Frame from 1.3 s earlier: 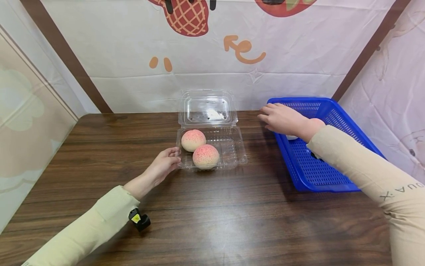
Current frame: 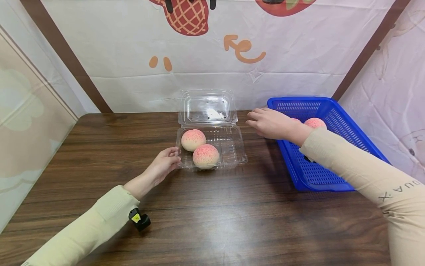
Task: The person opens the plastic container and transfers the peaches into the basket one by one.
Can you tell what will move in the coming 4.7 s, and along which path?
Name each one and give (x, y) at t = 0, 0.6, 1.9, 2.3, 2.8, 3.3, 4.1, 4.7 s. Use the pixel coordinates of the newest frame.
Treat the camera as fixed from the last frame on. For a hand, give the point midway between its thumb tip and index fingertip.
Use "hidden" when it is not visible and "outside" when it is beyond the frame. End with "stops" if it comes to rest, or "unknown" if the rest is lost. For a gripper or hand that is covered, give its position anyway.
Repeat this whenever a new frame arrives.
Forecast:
right hand: (243, 126) (234, 130) (222, 139) (218, 141) (213, 145) (209, 147) (204, 151) (199, 152)

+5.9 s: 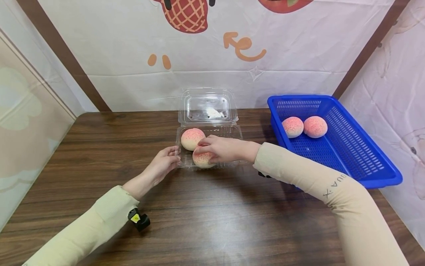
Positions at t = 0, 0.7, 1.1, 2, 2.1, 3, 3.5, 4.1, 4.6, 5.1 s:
pink and cream peach: (205, 156) (213, 153) (215, 152) (217, 149) (217, 149) (221, 145) (223, 142) (226, 139) (229, 135) (232, 133)
right hand: (194, 158) (202, 158) (202, 158) (204, 157) (205, 156) (209, 151) (211, 150) (212, 145) (216, 142) (219, 139)

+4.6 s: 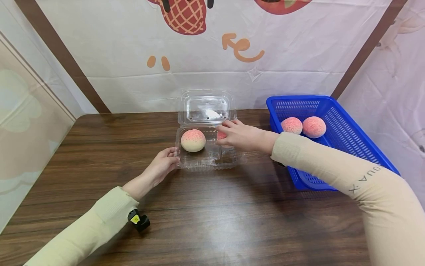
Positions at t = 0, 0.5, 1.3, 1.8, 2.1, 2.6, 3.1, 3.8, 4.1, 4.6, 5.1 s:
pink and cream peach: (228, 136) (232, 133) (238, 128) (245, 126) (248, 125) (254, 123) (260, 120) (270, 118) (275, 117) (283, 117) (288, 118)
right hand: (215, 143) (219, 140) (225, 135) (228, 135) (232, 132) (239, 129) (245, 126) (255, 125) (260, 125) (268, 124) (273, 127)

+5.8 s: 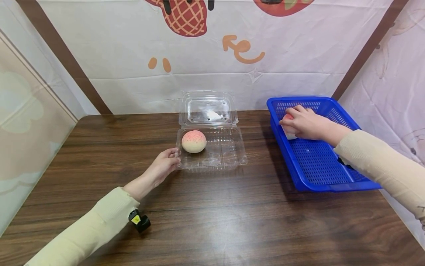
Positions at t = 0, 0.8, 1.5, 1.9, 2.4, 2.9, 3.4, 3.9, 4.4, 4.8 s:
pink and cream peach: (294, 123) (299, 132) (300, 140) (301, 145) (303, 147) stops
right hand: (277, 129) (284, 138) (284, 145) (283, 151) (283, 152) (284, 146) (284, 138) (284, 132) (279, 130) (274, 129)

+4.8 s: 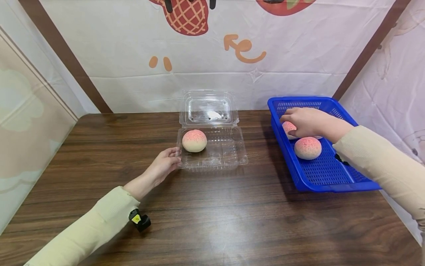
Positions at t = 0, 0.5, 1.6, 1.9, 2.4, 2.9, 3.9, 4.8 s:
right hand: (275, 129) (271, 128) (259, 132) (256, 131) (248, 133) (240, 134) (222, 137) (212, 139)

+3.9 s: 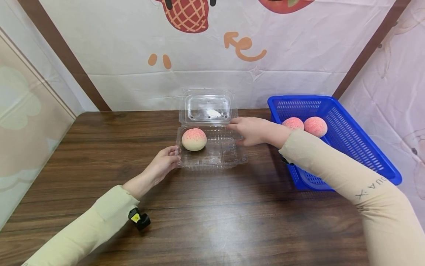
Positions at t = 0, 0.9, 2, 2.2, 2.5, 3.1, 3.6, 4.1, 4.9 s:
right hand: (223, 136) (212, 138) (200, 136) (199, 135) (198, 134) (193, 132) (190, 132) (189, 133) (183, 136)

